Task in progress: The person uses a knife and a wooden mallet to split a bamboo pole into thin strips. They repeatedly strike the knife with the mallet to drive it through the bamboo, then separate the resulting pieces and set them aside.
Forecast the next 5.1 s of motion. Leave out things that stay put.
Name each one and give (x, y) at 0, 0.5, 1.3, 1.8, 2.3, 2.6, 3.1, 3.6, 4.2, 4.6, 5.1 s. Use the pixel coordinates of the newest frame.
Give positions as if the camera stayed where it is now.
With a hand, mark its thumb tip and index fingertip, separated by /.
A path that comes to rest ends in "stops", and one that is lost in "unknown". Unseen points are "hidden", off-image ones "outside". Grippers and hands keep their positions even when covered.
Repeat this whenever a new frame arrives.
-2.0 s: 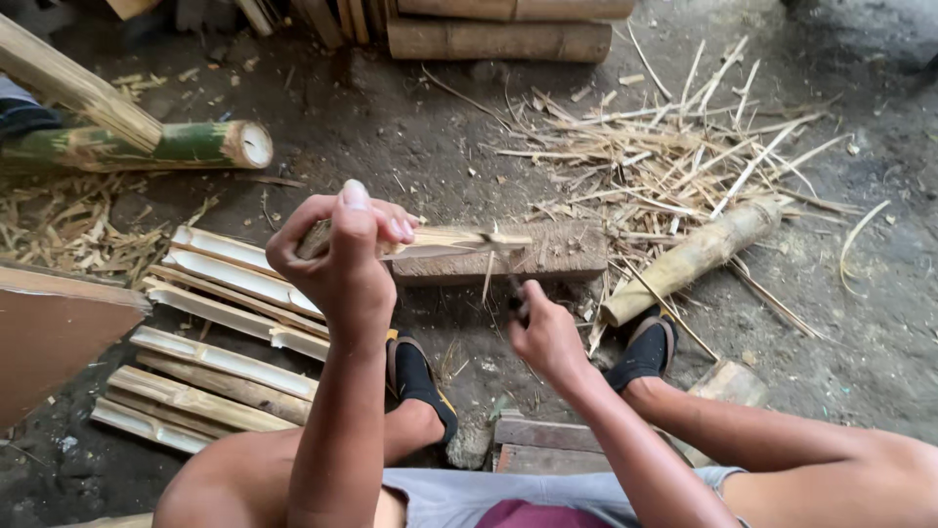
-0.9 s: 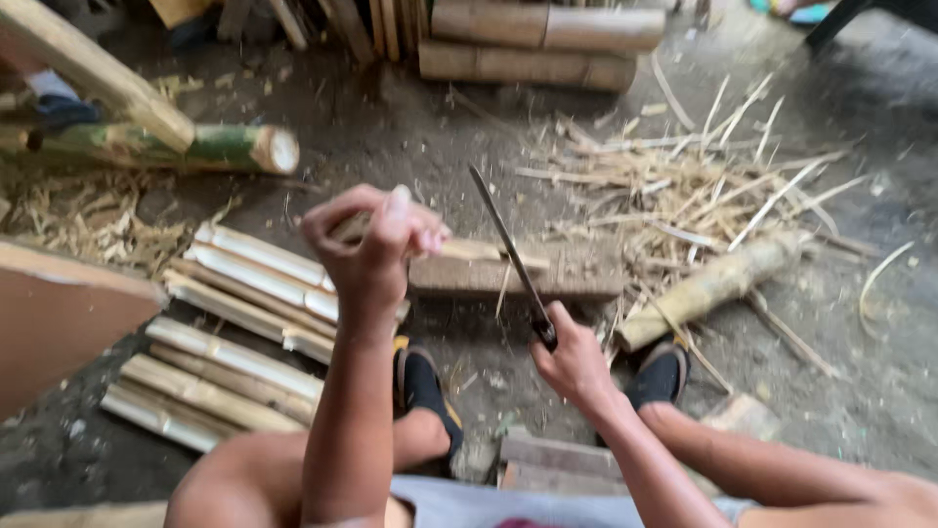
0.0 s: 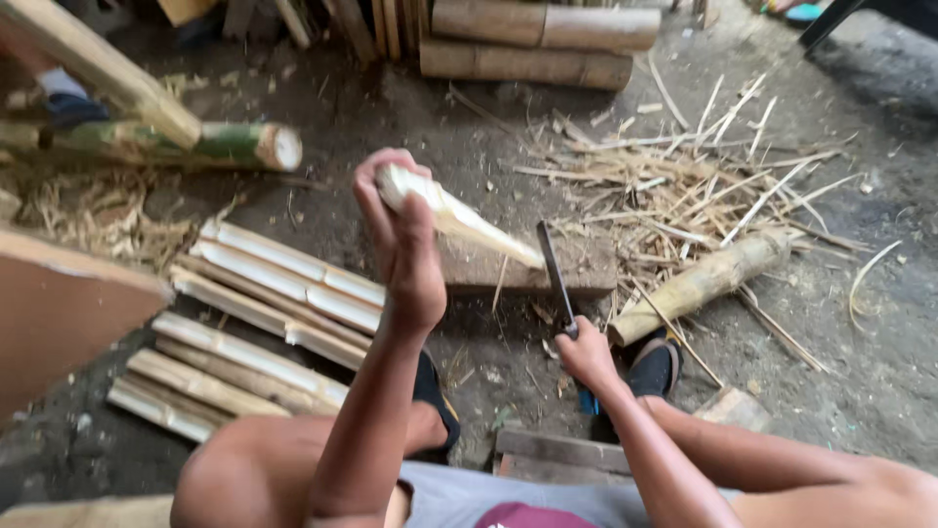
long machete knife: (558, 286) (542, 236) (575, 193) (543, 238) (555, 263) (547, 259) (516, 234) (541, 243) (532, 256) (507, 251) (537, 264)
pale split bamboo strip: (462, 220) (498, 276) (505, 269) (501, 259) (486, 244) (483, 237) (486, 251) (483, 245) (464, 240) (445, 229) (450, 224)
left hand: (419, 199)/(410, 161) (533, 280)/(502, 265) (534, 279)/(510, 270) (526, 265)/(502, 262) (501, 224)/(482, 239) (476, 219)/(469, 236) (490, 248)/(478, 258) (493, 239)/(484, 253) (426, 202)/(426, 230) (405, 183)/(410, 210) (404, 192)/(408, 215)
right hand: (563, 334)/(572, 326) (556, 324)/(569, 313) (565, 334)/(579, 325) (548, 309)/(565, 296) (563, 314)/(576, 303) (563, 330)/(571, 318) (542, 317)/(553, 305) (552, 319)/(565, 304) (546, 327)/(555, 313) (532, 328)/(543, 311) (550, 321)/(558, 306)

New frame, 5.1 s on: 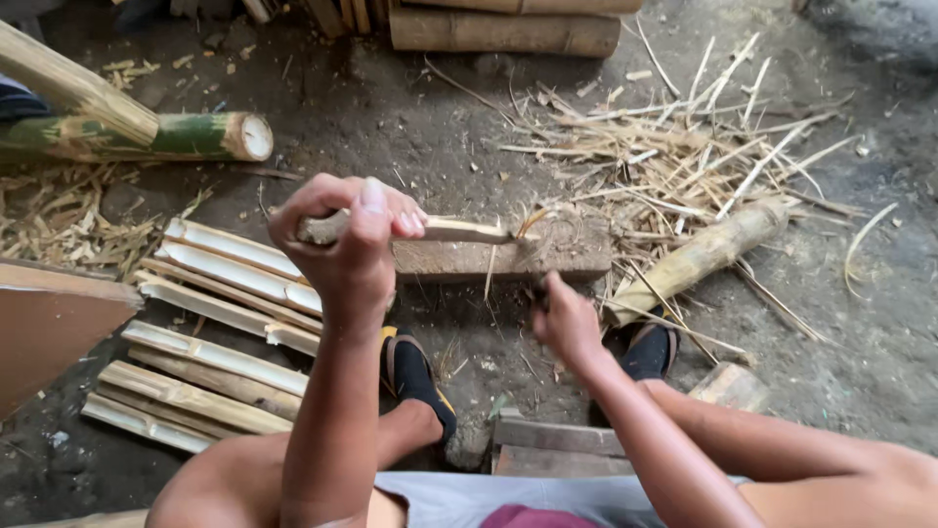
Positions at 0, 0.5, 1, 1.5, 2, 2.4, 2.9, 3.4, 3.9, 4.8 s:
long machete knife: (525, 249) (518, 251) (550, 264) (596, 249) (550, 271) (515, 269) (511, 269) (473, 253) (468, 263) (453, 240)
pale split bamboo strip: (425, 229) (410, 228) (455, 224) (442, 294) (355, 150) (384, 209) (398, 248) (384, 240) (365, 229) (399, 237)
left hand: (370, 196)/(376, 222) (343, 188)/(350, 215) (407, 198)/(420, 190) (488, 227)/(501, 237) (413, 166)/(419, 196) (429, 198)/(424, 193) (323, 208)/(331, 230) (298, 180)/(309, 204) (276, 163)/(289, 200) (342, 208)/(342, 229)
right hand: (541, 307)/(548, 292) (532, 302)/(539, 277) (555, 310)/(569, 292) (574, 305)/(585, 296) (549, 318)/(560, 305) (533, 325)/(544, 310) (523, 325)/(533, 307) (490, 321)/(503, 305) (492, 316)/(504, 298) (490, 329)/(500, 316)

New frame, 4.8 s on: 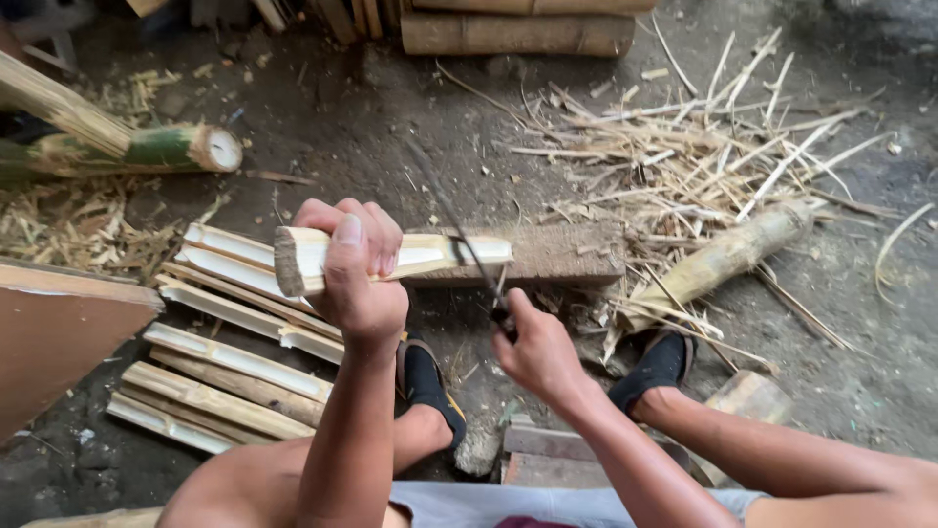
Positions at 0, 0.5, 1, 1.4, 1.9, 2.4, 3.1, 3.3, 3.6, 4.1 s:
long machete knife: (466, 245) (443, 250) (492, 271) (485, 269) (523, 263) (513, 251) (456, 233) (495, 238) (428, 231) (453, 216)
pale split bamboo strip: (406, 254) (392, 250) (366, 247) (357, 245) (357, 241) (414, 249) (396, 243) (398, 227) (381, 241) (383, 213)
left hand: (348, 227)/(349, 247) (335, 224)/(334, 247) (291, 211)/(292, 225) (263, 212)/(266, 225) (260, 204)/(264, 220) (369, 224)/(373, 230) (326, 210)/(335, 240) (322, 193)/(329, 223) (293, 183)/(303, 215) (297, 163)/(306, 200)
right hand: (504, 336)/(515, 322) (494, 328)/(503, 310) (499, 314)/(511, 302) (501, 320)/(511, 309) (532, 320)/(544, 306) (539, 330)/(552, 317) (494, 337)/(507, 316) (515, 304)/(522, 283) (489, 314)/(498, 292) (499, 300)/(512, 285)

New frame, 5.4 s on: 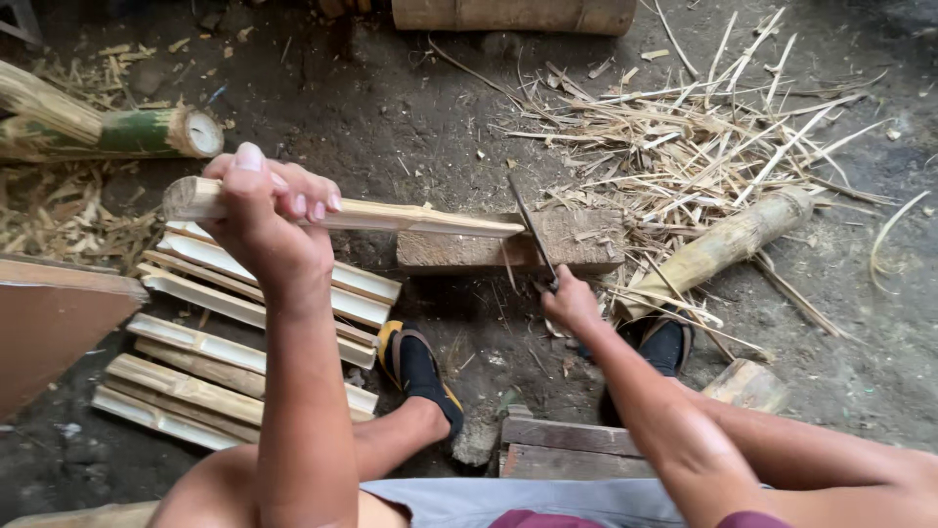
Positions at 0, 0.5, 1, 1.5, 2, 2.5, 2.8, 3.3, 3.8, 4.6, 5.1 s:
long machete knife: (533, 236) (504, 230) (522, 245) (523, 259) (539, 256) (487, 251) (483, 235) (496, 243) (476, 232) (520, 241) (468, 259)
pale split bamboo strip: (366, 216) (364, 223) (356, 221) (357, 241) (360, 221) (424, 224) (393, 230) (392, 208) (366, 207) (373, 203) (381, 221)
left hand: (252, 164)/(271, 205) (251, 166)/(281, 213) (235, 169)/(264, 216) (239, 191)/(261, 228) (213, 171)/(239, 171) (389, 200)/(364, 200) (340, 190)/(329, 203) (331, 135)/(327, 169) (286, 127)/(283, 162) (300, 141)/(299, 174) (309, 159)/(306, 194)
right hand: (543, 295)/(549, 276) (513, 294)/(521, 270) (524, 295)/(538, 280) (535, 307)/(542, 288) (557, 309)/(564, 294) (512, 310)/(521, 294) (516, 315)/(524, 300) (514, 302)/(520, 281) (521, 296)/(531, 275) (539, 302)/(549, 285) (496, 323)/(505, 312)

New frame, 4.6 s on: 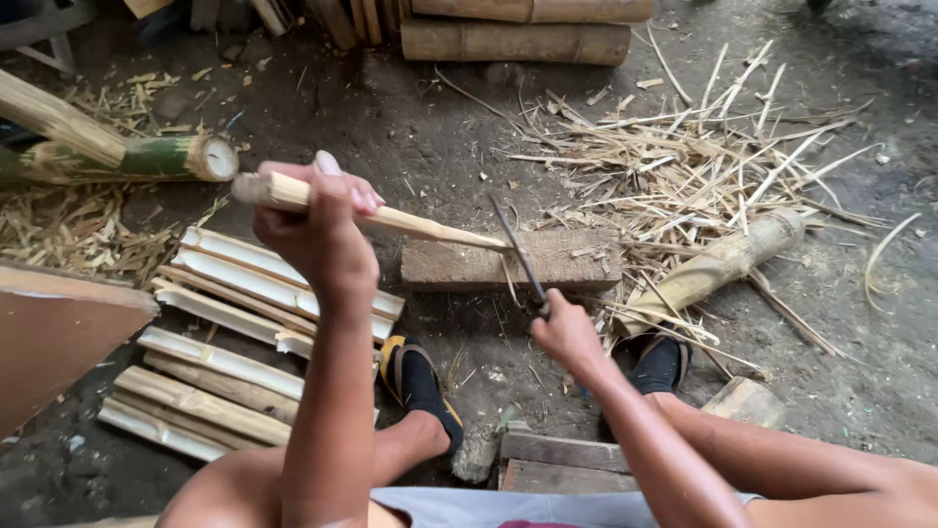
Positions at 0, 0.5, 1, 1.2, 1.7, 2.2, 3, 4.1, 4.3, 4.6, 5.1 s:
long machete knife: (522, 260) (473, 274) (455, 233) (522, 242) (525, 251) (527, 261) (512, 247) (523, 241) (531, 254) stops
pale split bamboo strip: (387, 219) (392, 236) (396, 216) (405, 208) (411, 201) (406, 198) (428, 189) (366, 131) (325, 162) (154, 278) (111, 492)
left hand: (324, 161)/(321, 190) (331, 177)/(327, 208) (348, 164)/(342, 195) (337, 145)/(336, 172) (357, 136)/(357, 171) (345, 120)/(348, 147) (376, 116)/(379, 151) (483, 213)/(474, 219) (407, 199)/(407, 203) (310, 274)/(296, 278) (278, 448)/(235, 473)
right hand: (540, 319)/(550, 303) (498, 337)/(507, 326) (509, 325)/(517, 311) (524, 295)/(537, 278) (532, 305)/(543, 290) (541, 315)/(550, 299) (529, 317)/(539, 294) (519, 280)/(530, 255) (430, 288)/(439, 255) (332, 348)/(340, 339) (337, 474)/(334, 458)

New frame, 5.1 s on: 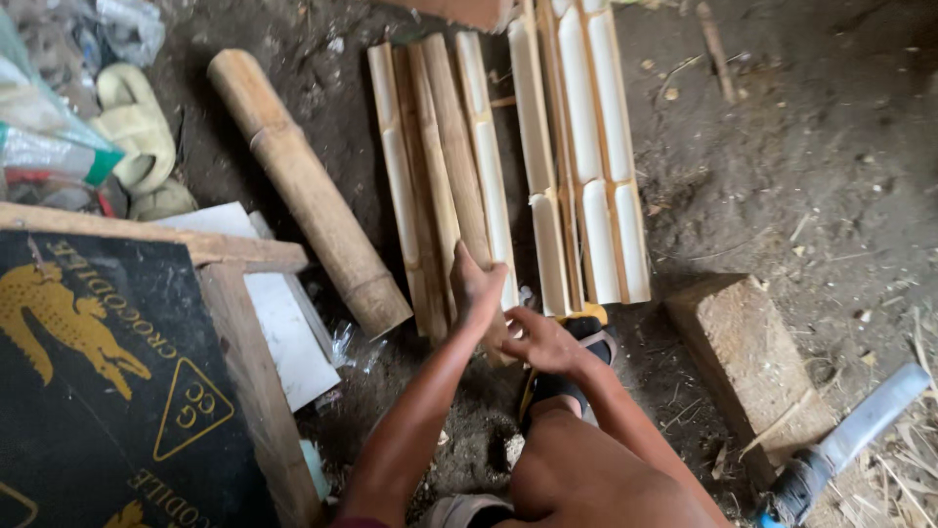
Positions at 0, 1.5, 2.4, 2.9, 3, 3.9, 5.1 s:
long machete knife: (850, 437) (856, 478) outside outside outside outside (912, 454)
pale split bamboo strip: (462, 191) outside stops
split bamboo piece with protruding node: (538, 176) outside outside outside outside outside outside
left hand: (496, 263)/(459, 233) outside unknown
right hand: (505, 344)/(510, 323) outside outside outside outside outside outside

